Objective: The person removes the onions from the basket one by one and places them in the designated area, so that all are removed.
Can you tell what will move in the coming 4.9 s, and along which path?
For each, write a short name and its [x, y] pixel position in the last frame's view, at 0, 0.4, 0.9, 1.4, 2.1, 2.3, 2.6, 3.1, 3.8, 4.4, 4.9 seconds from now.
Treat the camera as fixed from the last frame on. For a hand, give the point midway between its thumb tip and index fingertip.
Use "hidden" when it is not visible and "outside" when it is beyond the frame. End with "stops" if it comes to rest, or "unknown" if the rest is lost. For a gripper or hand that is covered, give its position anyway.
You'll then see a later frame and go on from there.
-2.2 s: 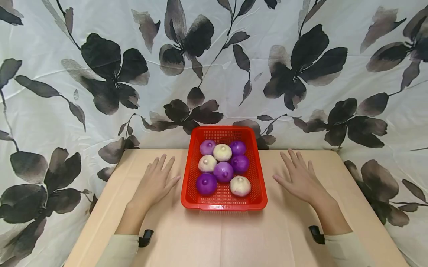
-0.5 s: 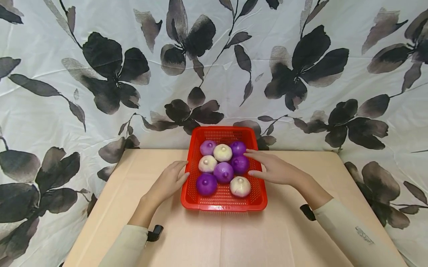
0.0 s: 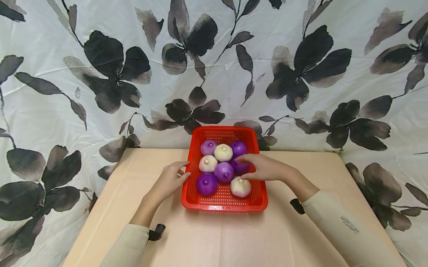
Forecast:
white onion: [241, 187] [241, 187] [241, 187] [240, 191] [239, 195] [239, 193] [239, 192] [244, 180] [260, 161] [277, 152] [277, 151]
right hand: [237, 171] [235, 179] [235, 184] [235, 187] [231, 199] [231, 197] [231, 193] [236, 181] [258, 158] [279, 148] [280, 146]

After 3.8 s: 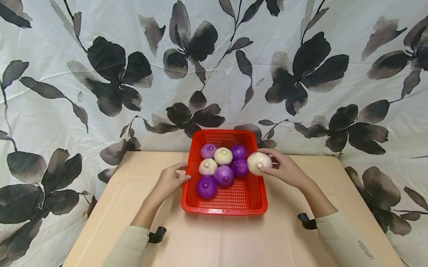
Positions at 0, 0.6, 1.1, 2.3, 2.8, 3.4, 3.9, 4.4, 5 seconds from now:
white onion: [259, 164] [277, 155] [277, 154] [268, 159] stops
right hand: [258, 161] [279, 152] [280, 149] [271, 154] [270, 155] [270, 155] [270, 155] [270, 155] [274, 144]

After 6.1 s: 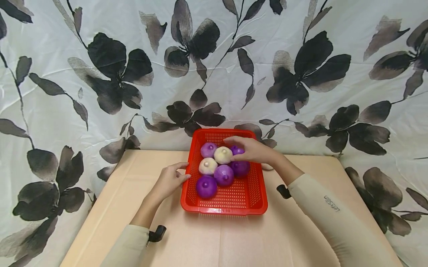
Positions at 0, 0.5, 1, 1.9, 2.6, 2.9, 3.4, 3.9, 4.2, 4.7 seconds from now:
dark purple onion: [207, 187] [207, 187] [207, 187] [206, 189] [206, 190] [206, 186] [212, 178] [229, 168] [244, 163] [272, 153]
right hand: [225, 152] [208, 168] [202, 181] [201, 189] [201, 193] [201, 189] [207, 181] [225, 170] [242, 164] [272, 153]

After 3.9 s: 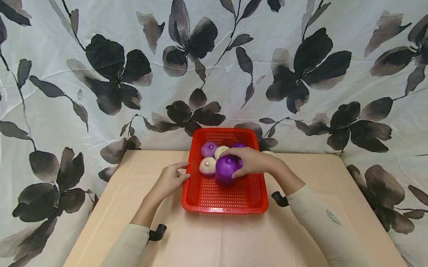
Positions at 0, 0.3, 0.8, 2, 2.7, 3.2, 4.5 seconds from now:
dark purple onion: [229, 168] [244, 162] [273, 151] [290, 157] stops
right hand: [225, 169] [242, 163] [272, 151] [292, 156] [291, 156] [290, 156] [295, 154]

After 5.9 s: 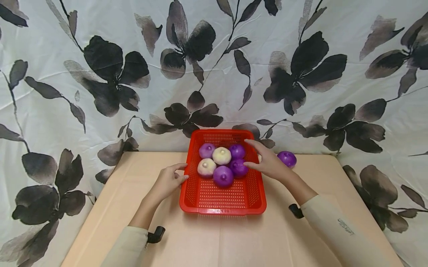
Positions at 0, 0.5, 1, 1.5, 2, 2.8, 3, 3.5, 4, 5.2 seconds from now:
purple onion: [223, 177] [223, 177] [224, 176] [223, 182] [221, 184] [221, 186] [223, 185] [232, 177] [256, 163] [308, 154]
right hand: [243, 152] [225, 168] [220, 174] [219, 180] [218, 185] [217, 188] [219, 186] [229, 179] [254, 165] [310, 153]

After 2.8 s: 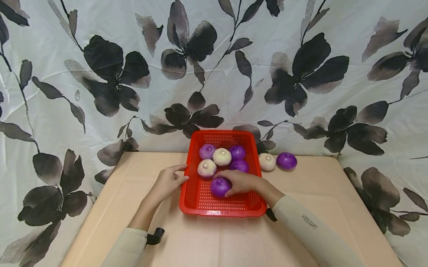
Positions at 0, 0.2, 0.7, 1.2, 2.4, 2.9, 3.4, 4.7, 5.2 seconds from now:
purple onion: [221, 187] [223, 186] [233, 178] [257, 165] [309, 155] [313, 160] stops
right hand: [217, 189] [219, 188] [229, 181] [255, 166] [311, 154] [315, 160] stops

